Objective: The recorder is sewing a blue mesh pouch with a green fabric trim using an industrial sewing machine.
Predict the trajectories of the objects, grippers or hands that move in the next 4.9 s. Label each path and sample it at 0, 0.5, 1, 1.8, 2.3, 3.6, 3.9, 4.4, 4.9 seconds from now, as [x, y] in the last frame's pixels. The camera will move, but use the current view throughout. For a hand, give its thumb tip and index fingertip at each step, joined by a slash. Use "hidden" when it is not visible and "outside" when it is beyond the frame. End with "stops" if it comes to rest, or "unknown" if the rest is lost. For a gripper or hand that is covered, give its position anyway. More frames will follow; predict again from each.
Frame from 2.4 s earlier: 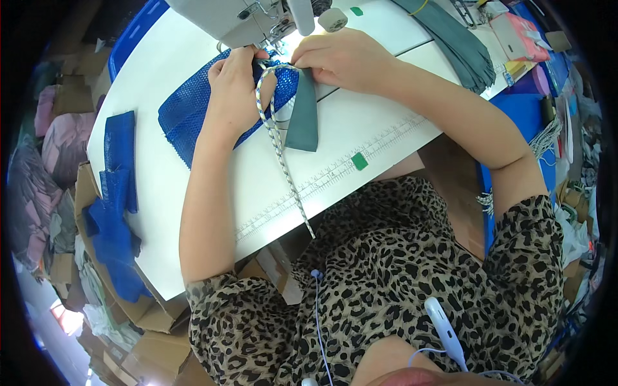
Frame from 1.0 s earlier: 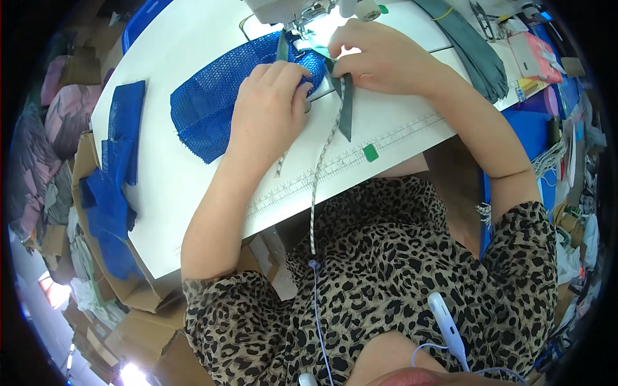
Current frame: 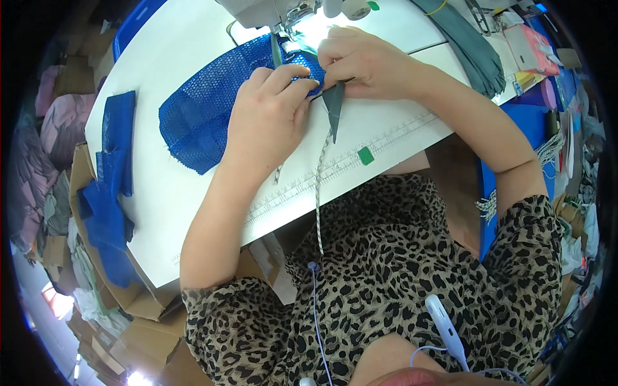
blue mesh pouch: [212, 101] [212, 98] [214, 95] [213, 97] [214, 99] [212, 97] [213, 92] [211, 89] [206, 89]
green fabric trim strip: [333, 101] [336, 102] [337, 103] [334, 92] [336, 96] [334, 97] [332, 96] [330, 89] [327, 84]
left hand: [304, 97]/[311, 86] [297, 101]/[313, 81] [298, 97]/[316, 76] [304, 100]/[317, 84] [304, 101]/[316, 86] [305, 95]/[300, 62] [304, 90]/[296, 60] [302, 82]/[294, 50] [296, 77]/[296, 57]
right hand: [340, 89]/[331, 87] [342, 96]/[332, 93] [343, 95]/[335, 92] [353, 62]/[321, 66] [358, 60]/[327, 70] [341, 65]/[325, 67] [337, 60]/[323, 61] [345, 53]/[317, 52] [337, 57]/[317, 56]

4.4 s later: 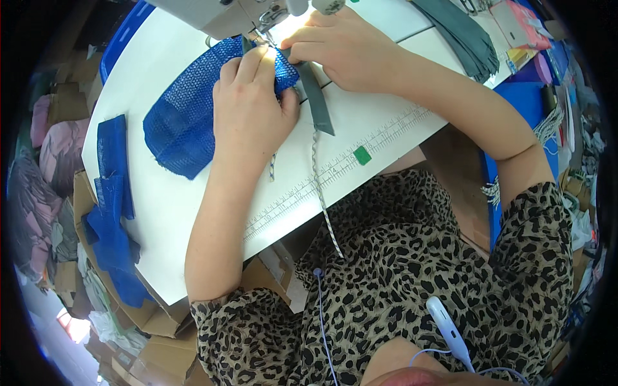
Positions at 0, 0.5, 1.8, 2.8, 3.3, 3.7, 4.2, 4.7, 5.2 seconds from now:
blue mesh pouch: [193, 108] [189, 108] [167, 104] [186, 118] [187, 117] [193, 111] [199, 113] stops
green fabric trim strip: [314, 92] [310, 87] [294, 82] [323, 81] [331, 70] [326, 83] [324, 91] [318, 80] [315, 88]
white patterned drawstring cord: [315, 154] [312, 152] [304, 144] [304, 122] [323, 115] [304, 119] stops
left hand: [284, 88]/[271, 56] [277, 84]/[274, 64] [226, 63]/[243, 47] [262, 88]/[259, 77] [267, 88]/[268, 81] [286, 105]/[289, 86] [284, 105]/[294, 79] [291, 102]/[296, 79] [291, 102]/[293, 84]
right hand: [324, 52]/[295, 55] [316, 57]/[296, 59] [312, 53]/[290, 55] [328, 75]/[302, 74] [311, 64]/[313, 59] [322, 90]/[317, 80] [328, 92]/[317, 86] [336, 52]/[306, 47] [330, 59]/[307, 66]

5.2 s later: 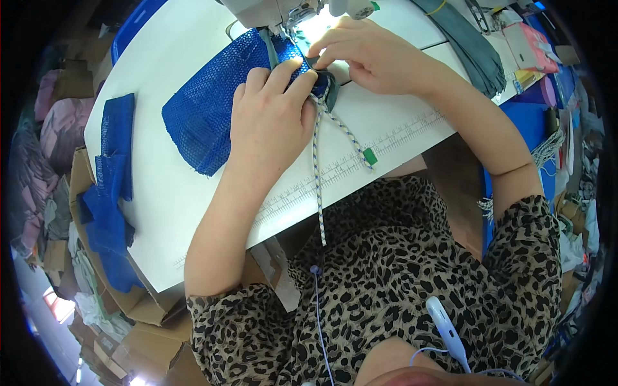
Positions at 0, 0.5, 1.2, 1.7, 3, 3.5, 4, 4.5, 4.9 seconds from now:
blue mesh pouch: [212, 98] [215, 98] [185, 93] [226, 73] [202, 81] [201, 82] [207, 82] [214, 85] [213, 92]
green fabric trim strip: [329, 87] [319, 84] [294, 55] [287, 49] [283, 67] [289, 67] [312, 76] [316, 78] [318, 76]
white patterned drawstring cord: [318, 118] [319, 116] [309, 106] [312, 104] [305, 108] [340, 98] [351, 86] [346, 86] [342, 90]
left hand: [305, 97]/[309, 81] [306, 98]/[306, 77] [278, 72]/[261, 42] [248, 104]/[256, 102] [291, 79]/[281, 66] [296, 81]/[286, 65] [307, 93]/[309, 77] [309, 91]/[308, 78] [313, 93]/[314, 78]
right hand: [347, 60]/[324, 65] [344, 66]/[319, 69] [315, 60]/[303, 49] [302, 63]/[299, 52] [332, 62]/[307, 68] [329, 62]/[327, 57] [333, 85]/[334, 81] [339, 84]/[335, 86] [348, 59]/[324, 65]

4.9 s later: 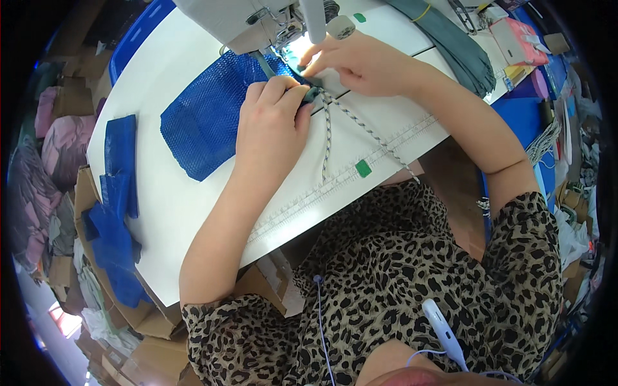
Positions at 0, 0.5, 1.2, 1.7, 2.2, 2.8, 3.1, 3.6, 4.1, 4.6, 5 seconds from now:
blue mesh pouch: [210, 111] [213, 112] [210, 110] [212, 108] [211, 103] [201, 96] [201, 85] [202, 103] [205, 109] [210, 116] [200, 113]
green fabric trim strip: [309, 90] [309, 95] [311, 93] [311, 90] [307, 78] [288, 71] [287, 67] [297, 84] [302, 80] [304, 85] [297, 86]
left hand: [306, 107]/[305, 93] [305, 112]/[303, 95] [306, 110]/[305, 95] [307, 107]/[304, 96] [303, 95]/[302, 83] [273, 93]/[250, 77] [257, 97]/[253, 91] [284, 109]/[298, 91] [295, 112]/[304, 95] [306, 116]/[311, 100] [290, 112]/[297, 95]
right hand: [338, 70]/[315, 79] [341, 74]/[315, 85] [336, 76]/[314, 83] [332, 74]/[314, 83] [328, 69]/[307, 68] [301, 87]/[291, 67] [301, 83]/[300, 76] [336, 80]/[315, 87] [338, 67]/[305, 68] [331, 77]/[307, 78] [331, 76]/[300, 77]

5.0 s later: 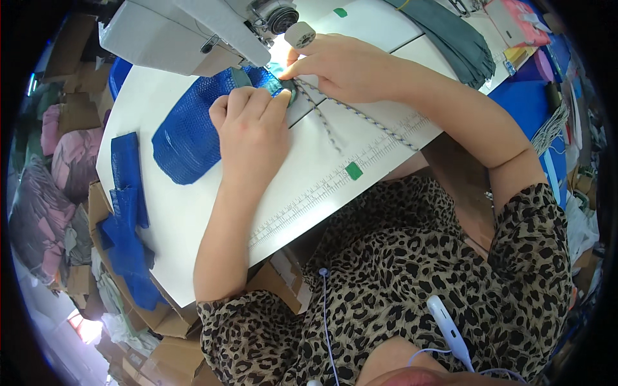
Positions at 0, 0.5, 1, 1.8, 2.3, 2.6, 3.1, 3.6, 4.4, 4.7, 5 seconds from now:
blue mesh pouch: [193, 124] [198, 129] [198, 126] [199, 121] [200, 124] [199, 125] [188, 114] [236, 104] [199, 110] [195, 125] [203, 123]
green fabric trim strip: [285, 87] [292, 91] [287, 83] [283, 74] [280, 74] [291, 87] [262, 75] [249, 75] [259, 79] [272, 80] [286, 86]
white patterned drawstring cord: [328, 99] [335, 116] [333, 102] [312, 78] [316, 76] [304, 77] [287, 69] [283, 62] [284, 61] [288, 66] [307, 67]
left hand: [281, 113]/[285, 96] [291, 117]/[295, 107] [287, 114]/[291, 109] [290, 113]/[294, 90] [291, 115]/[295, 92] [291, 109]/[291, 95] [250, 74]/[244, 80] [231, 75]/[235, 81] [251, 83]/[248, 79] [275, 103]/[279, 94] [287, 113]/[290, 103]
right hand: [318, 73]/[287, 77] [312, 87]/[299, 80] [316, 75]/[292, 65] [320, 79]/[298, 78] [320, 79]/[300, 77] [317, 80]/[298, 71] [307, 62]/[285, 61] [292, 65]/[279, 66] [290, 63]/[282, 64] [296, 66]/[293, 62] [314, 70]/[287, 78]

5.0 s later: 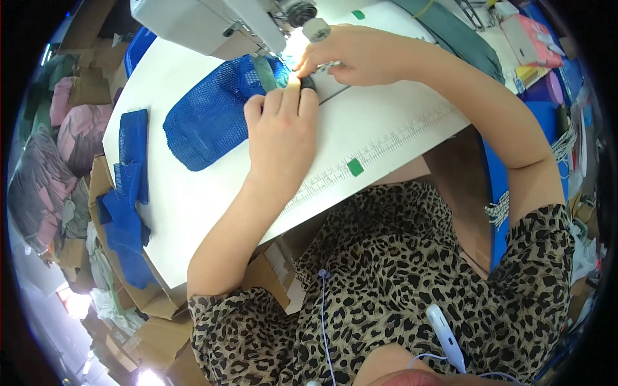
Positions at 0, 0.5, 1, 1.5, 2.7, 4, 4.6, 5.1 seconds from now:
blue mesh pouch: [214, 110] [213, 115] [208, 116] [206, 115] [207, 102] [210, 109] [212, 99] [201, 169]
green fabric trim strip: [303, 82] [290, 74] [282, 69] [281, 67] [275, 57] [282, 62] [287, 63] [244, 155]
white patterned drawstring cord: [326, 66] [420, 38] [421, 39] [417, 38] [426, 44] [350, 46] [346, 44] [293, 154]
left hand: [302, 109]/[305, 100] [306, 113]/[316, 93] [304, 119]/[312, 96] [304, 119]/[313, 91] [304, 98]/[304, 75] [307, 103]/[305, 80] [305, 96]/[298, 82] [240, 189]/[243, 182]
right hand: [334, 69]/[305, 74] [348, 72]/[327, 80] [344, 78]/[322, 79] [341, 80]/[318, 79] [332, 54]/[310, 54] [318, 6]/[322, 16] [327, 19]/[334, 21] [297, 142]/[272, 140]

